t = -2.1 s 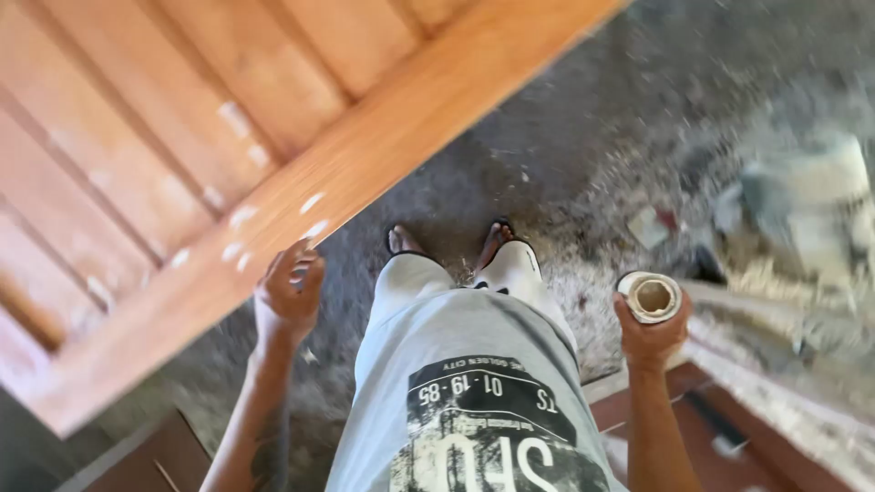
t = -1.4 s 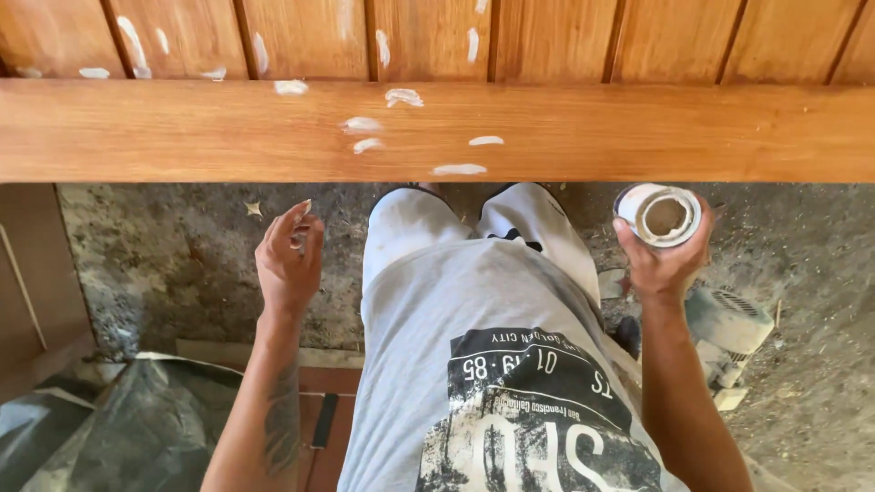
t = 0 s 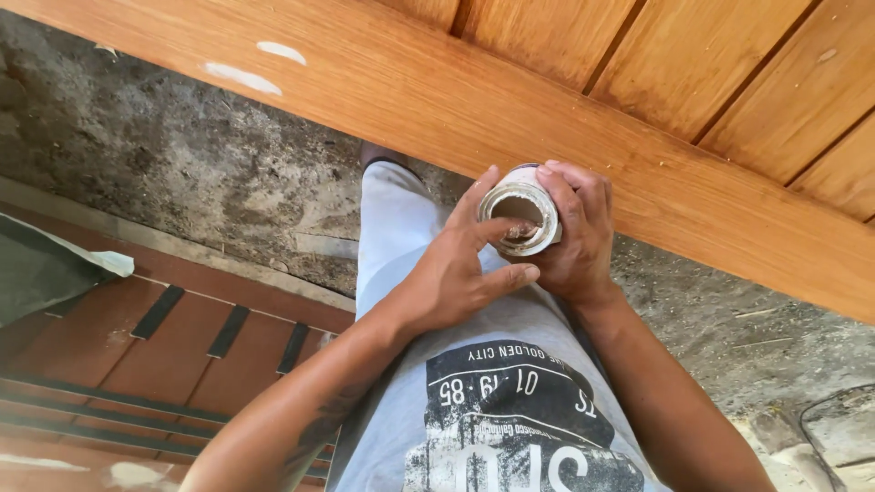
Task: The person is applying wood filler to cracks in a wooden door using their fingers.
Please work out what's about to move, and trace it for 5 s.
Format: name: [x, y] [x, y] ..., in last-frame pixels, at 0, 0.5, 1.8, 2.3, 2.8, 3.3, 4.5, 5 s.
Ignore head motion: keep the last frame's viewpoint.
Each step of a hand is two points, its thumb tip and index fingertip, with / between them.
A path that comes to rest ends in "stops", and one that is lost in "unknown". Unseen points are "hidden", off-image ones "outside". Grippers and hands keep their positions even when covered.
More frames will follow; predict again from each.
small open can of wood filler: [521, 212] [519, 214] [573, 218] [575, 217] [577, 217] [570, 210] [583, 205] [639, 205]
left hand: [529, 276]/[524, 221] [520, 270]/[528, 227] [456, 95]/[440, 41] [469, 99]/[450, 43] [455, 92]/[430, 35] [529, 221]/[521, 170] [483, 232]/[479, 207] [445, 159]/[383, 86]
right hand: [501, 226]/[542, 170] [496, 225]/[538, 173] [534, 236]/[601, 179] [536, 233]/[602, 181] [537, 232]/[604, 179] [531, 229]/[595, 172] [546, 221]/[606, 169] [592, 218]/[672, 180]

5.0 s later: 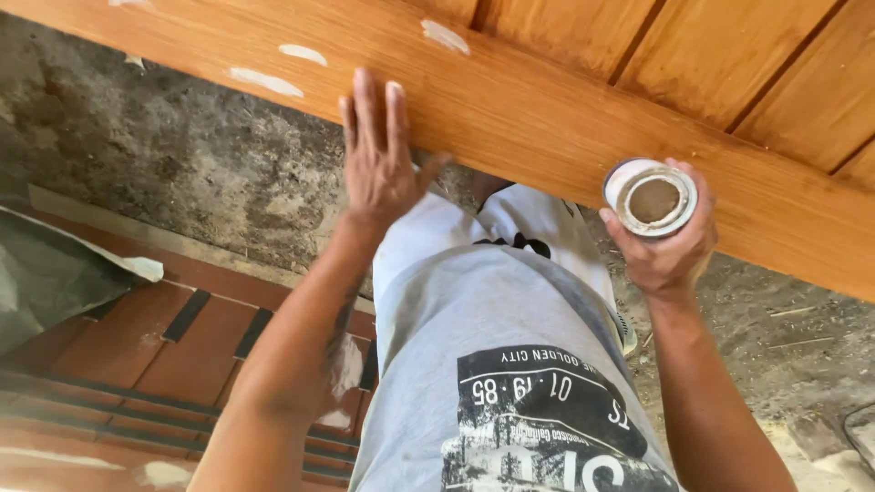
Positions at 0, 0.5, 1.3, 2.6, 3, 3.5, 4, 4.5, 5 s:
small open can of wood filler: [649, 197] [692, 204] [511, 148] outside outside outside outside outside outside
left hand: [453, 157]/[391, 86] [575, 239]/[597, 176] [452, 176]/[425, 97] outside outside outside outside outside unknown
right hand: [602, 212]/[683, 171] [642, 214]/[732, 186] [479, 179]/[526, 97] outside outside outside outside outside outside

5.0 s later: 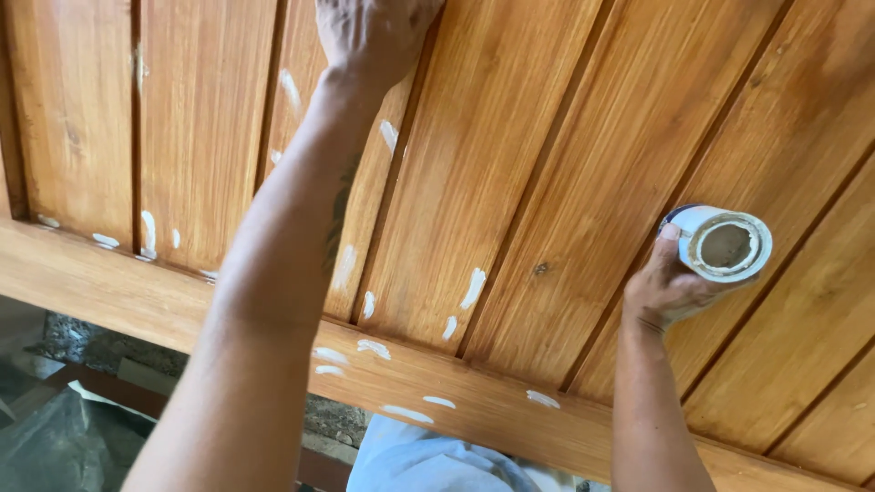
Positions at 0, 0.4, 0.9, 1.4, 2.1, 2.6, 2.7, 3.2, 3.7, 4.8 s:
small open can of wood filler: [718, 243] [718, 250] [713, 244] [730, 226] [721, 225] [720, 222] [719, 221] [713, 217] [715, 230] [697, 229]
right hand: [671, 231]/[755, 245] [673, 239]/[751, 249] [666, 227]/[746, 241] [705, 264]/[710, 214] [694, 242]/[685, 214] [684, 241]/[667, 211] [676, 233]/[657, 203] [682, 237]/[677, 190] [675, 232]/[740, 226] [645, 220]/[745, 230]

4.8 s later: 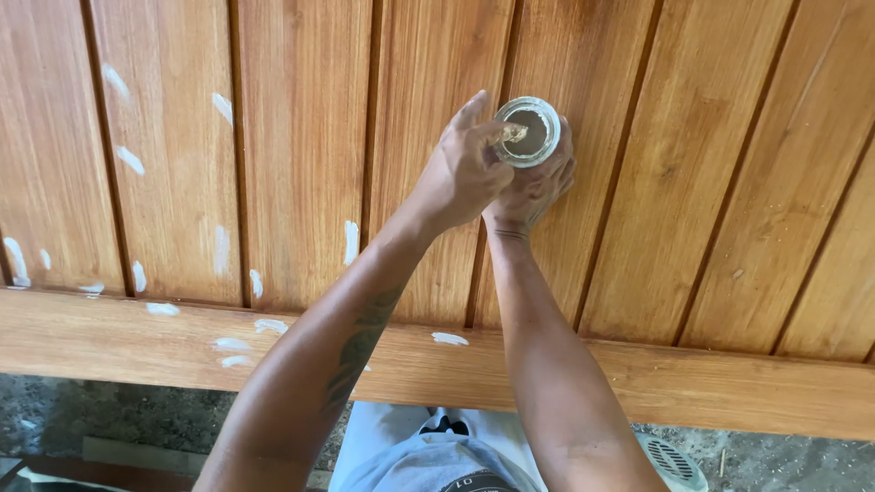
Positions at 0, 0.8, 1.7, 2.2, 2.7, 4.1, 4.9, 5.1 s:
small open can of wood filler: [525, 131] [552, 137] [567, 155] [573, 157] [580, 157] [547, 258] [585, 293] [601, 301]
left hand: [500, 167]/[504, 124] [389, 162]/[397, 112] unknown
right hand: [482, 138]/[562, 118] [510, 143]/[565, 121] [553, 171]/[586, 155] [556, 171]/[591, 160] [561, 178]/[596, 159] [506, 268]/[567, 235] [571, 296]/[611, 274] [593, 309]/[626, 283]

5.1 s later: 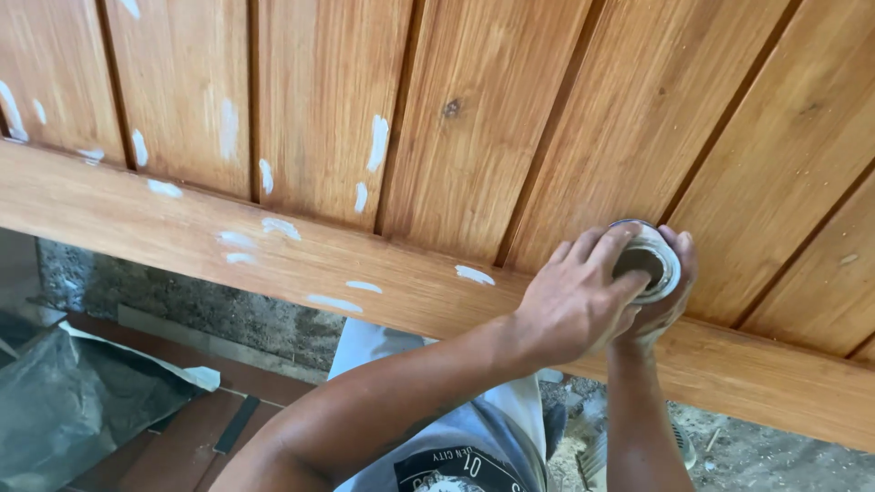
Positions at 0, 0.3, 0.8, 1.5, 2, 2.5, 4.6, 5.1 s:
small open can of wood filler: [645, 261] [652, 266] [664, 263] [645, 273] [646, 279] [644, 281] [653, 295] [652, 298]
left hand: [630, 318]/[646, 277] [638, 318]/[640, 294] [648, 326]/[646, 287] [648, 333]/[639, 288] [646, 333]/[637, 292] [644, 336]/[635, 304] unknown
right hand: [633, 268]/[683, 244] [637, 269]/[676, 245] [669, 278]/[641, 251] [624, 263]/[670, 255] [612, 267]/[678, 257] [601, 277]/[678, 260] [606, 290]/[692, 271] [604, 294]/[690, 275]

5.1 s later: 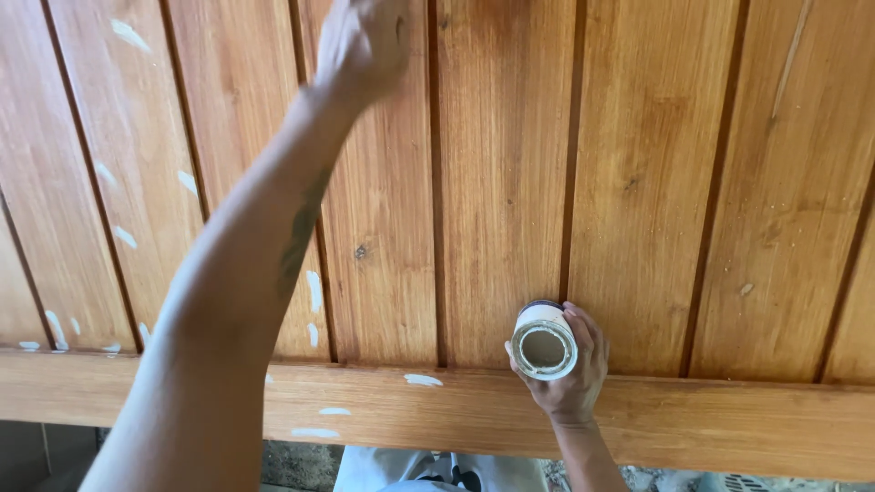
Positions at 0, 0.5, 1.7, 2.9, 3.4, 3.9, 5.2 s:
small open can of wood filler: [545, 342] [551, 334] [553, 321] [560, 307] [559, 309] [558, 313] [552, 312]
right hand: [509, 345]/[567, 315] [523, 339]/[573, 307] [532, 313]/[569, 298] [521, 323]/[576, 293] [520, 324]/[570, 292] [517, 324]/[565, 294] [512, 322]/[560, 295]

